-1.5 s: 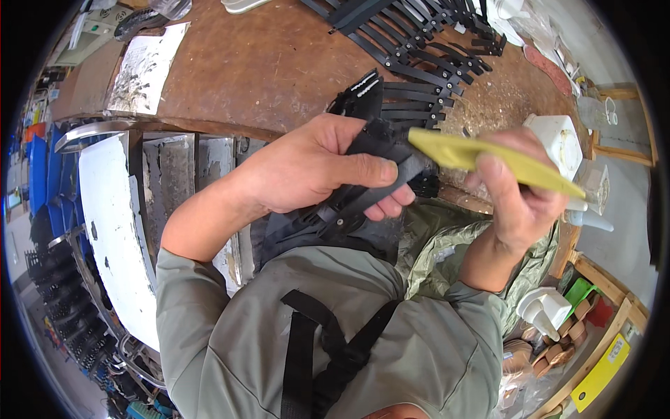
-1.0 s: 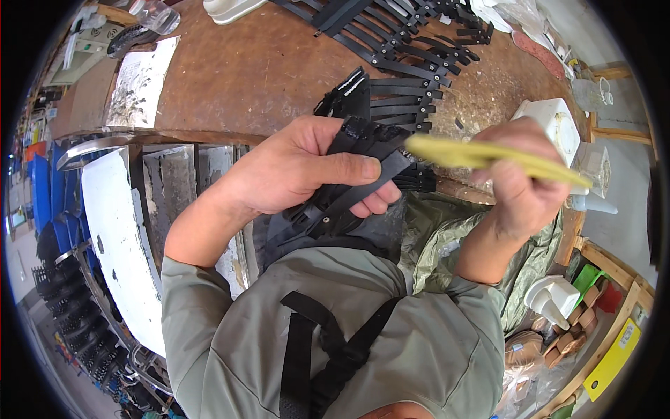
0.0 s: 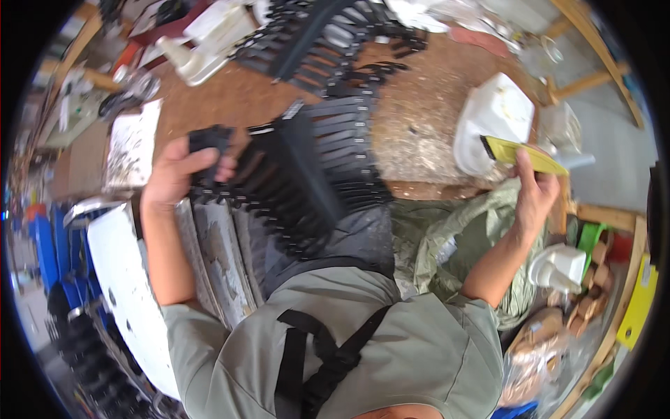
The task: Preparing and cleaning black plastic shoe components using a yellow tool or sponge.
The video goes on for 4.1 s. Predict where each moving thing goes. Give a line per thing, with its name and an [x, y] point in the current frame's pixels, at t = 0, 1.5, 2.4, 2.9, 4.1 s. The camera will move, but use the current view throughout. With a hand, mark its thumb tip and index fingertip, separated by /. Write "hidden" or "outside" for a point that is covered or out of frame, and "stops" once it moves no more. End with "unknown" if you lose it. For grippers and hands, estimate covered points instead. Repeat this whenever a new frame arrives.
yellow glue brush: [522, 155] [493, 143] stops
black strappy sandal upper: [303, 173] [250, 169] [264, 174] [270, 169] [279, 164]
left hand: [212, 156]/[222, 149] [276, 129]/[282, 115] [343, 153]/[345, 139] [362, 139]/[371, 133] [390, 166]/[397, 175]
right hand: [517, 148]/[517, 142] [351, 141]/[342, 135] [354, 164]/[353, 145] [373, 213]/[368, 204] [375, 143]/[373, 138]

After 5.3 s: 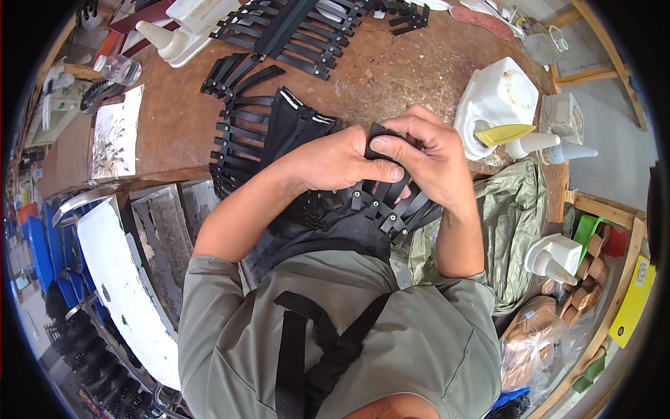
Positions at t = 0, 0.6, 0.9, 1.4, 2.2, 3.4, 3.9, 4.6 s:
yellow glue brush: [504, 134] [504, 134] [504, 134] [504, 134] [503, 162] [462, 115] [475, 135] [488, 131]
black strappy sandal upper: [283, 147] [292, 145] [303, 142] [310, 138] [324, 124] [292, 134] [295, 129] [301, 130]
left hand: [405, 171]/[407, 174] [398, 172]/[401, 170] [406, 174]/[410, 171] [401, 173]/[401, 168] [407, 151]/[408, 138] [409, 162]/[414, 152] [406, 155]/[410, 153] [409, 162]/[411, 157]
right hand: [386, 142]/[383, 127] [384, 139]/[383, 128] [390, 140]/[393, 119] [505, 141]/[520, 141] [506, 165]/[505, 158] [458, 128]/[460, 110] [472, 146]/[472, 133] [470, 138]/[472, 121]

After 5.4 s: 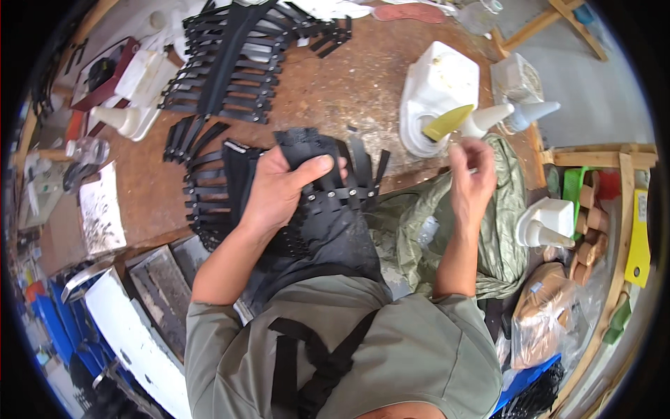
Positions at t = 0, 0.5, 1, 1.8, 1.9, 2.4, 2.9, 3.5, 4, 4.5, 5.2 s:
yellow glue brush: [447, 123] [447, 123] [447, 123] [447, 123] [447, 123] [447, 123] [447, 123] [488, 138] [463, 141] [477, 174] [422, 150]
black strappy sandal upper: [241, 194] [242, 201] [238, 204] [241, 201] [241, 202] [240, 200] [246, 198] [252, 182] [253, 177] [244, 188] [244, 188]
left hand: [331, 161]/[333, 154] [322, 159]/[325, 153] [307, 151]/[278, 125] [356, 177]/[359, 171] [355, 178]/[360, 179] [366, 204]/[359, 204] [374, 203]/[378, 197] [365, 192]/[363, 184] [371, 187]/[374, 177] [372, 194]/[373, 183] [369, 203]/[371, 187]
right hand: [443, 150]/[454, 140] [366, 181]/[359, 185] [356, 183]/[353, 178] [344, 196]/[343, 197] [340, 201]/[340, 200] [368, 179]/[366, 173] [407, 157]/[410, 135] [484, 139]/[492, 135] [461, 145]/[459, 138] [475, 173]/[474, 162] [418, 160]/[420, 140]

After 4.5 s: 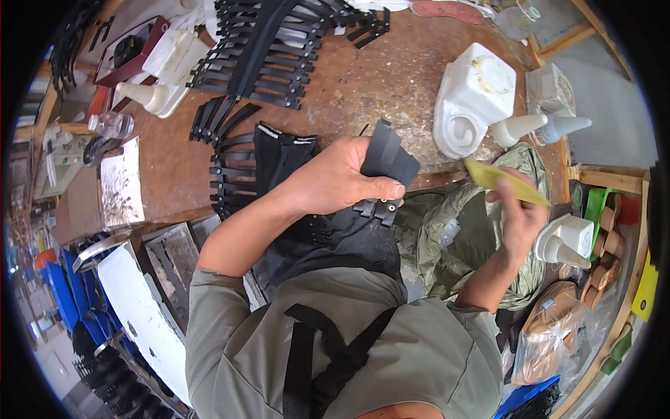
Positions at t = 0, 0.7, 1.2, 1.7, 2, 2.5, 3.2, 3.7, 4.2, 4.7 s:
yellow glue brush: [507, 182] [456, 152] [476, 164] [453, 168] [458, 170] [485, 128] stops
black strappy sandal upper: [272, 173] [272, 172] [279, 167] [277, 172] [281, 170] [279, 175] [239, 201] [110, 344] [133, 299] [119, 313]
left hand: [403, 191]/[404, 180] [399, 200]/[401, 184] [391, 193]/[393, 182] [395, 207]/[400, 186] [398, 206]/[401, 183] [393, 188]/[390, 182] [249, 245]/[258, 234] [149, 332]/[142, 315] [148, 320]/[147, 318] [126, 269]/[119, 265]
right hand: [505, 182]/[506, 169] [454, 163]/[459, 142] [470, 167]/[477, 147] [449, 157]/[455, 135] [460, 157]/[468, 140] [486, 130]/[504, 129] [292, 201]/[284, 192] [121, 306]/[112, 296] [224, 285]/[219, 276] [238, 187]/[237, 174]

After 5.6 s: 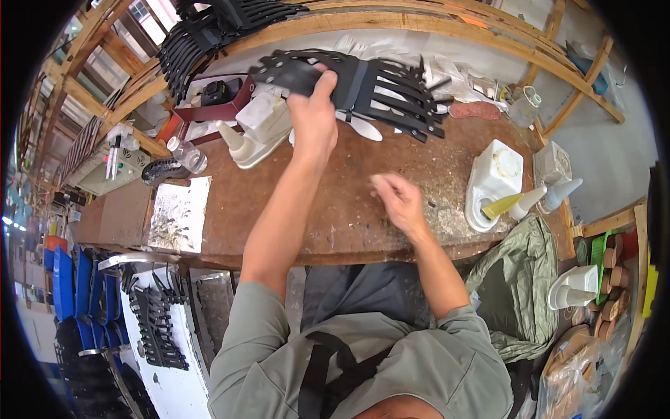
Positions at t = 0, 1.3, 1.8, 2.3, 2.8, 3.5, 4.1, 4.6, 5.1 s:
black strappy sandal upper: [358, 89] [365, 229] [355, 233] [335, 233] [336, 229] [351, 221] [318, 252] [336, 239] [341, 242]
left hand: [332, 83]/[330, 79] [331, 175]/[335, 178] [308, 175]/[302, 190] [119, 265]/[156, 262] [118, 382]/[139, 380] [264, 241]/[254, 245] [255, 248]/[250, 243] [255, 248]/[254, 243] [264, 253]/[260, 253]
right hand: [383, 180]/[378, 178] [341, 197]/[344, 187] [332, 202]/[342, 188] [299, 201]/[297, 180] [278, 193]/[278, 179] [270, 223]/[270, 209] [288, 216]/[287, 202] [268, 251]/[266, 236] [278, 213]/[275, 210]

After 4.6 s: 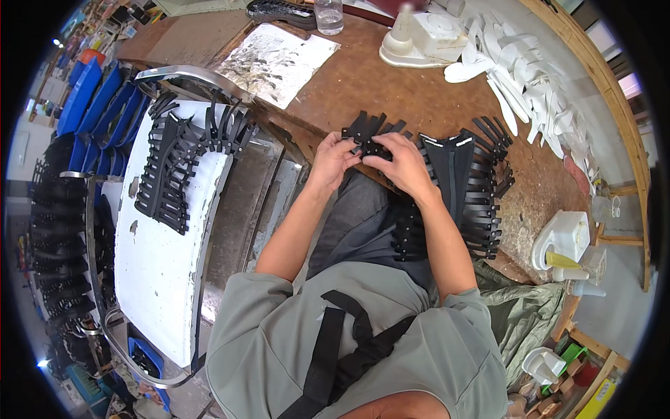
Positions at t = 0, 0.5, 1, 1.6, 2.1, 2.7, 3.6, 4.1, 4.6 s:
black strappy sandal upper: [448, 189] [452, 194] [448, 195] [449, 197] [446, 197] [435, 189] [454, 209] [472, 218] [486, 231]
left hand: [352, 141]/[353, 135] [369, 153]/[364, 151] [362, 112]/[371, 120] [366, 111]/[367, 120] [351, 134]/[352, 133] [346, 148]/[359, 145] [396, 180]/[405, 171] [458, 191]/[457, 188] [491, 211]/[483, 209]
right hand: [373, 153]/[377, 138] [400, 124]/[396, 120] [398, 137]/[393, 131] [444, 142]/[435, 144] [463, 155]/[456, 149] [372, 175]/[363, 150] [411, 174]/[420, 157] [465, 178]/[462, 164] [494, 194]/[493, 183]

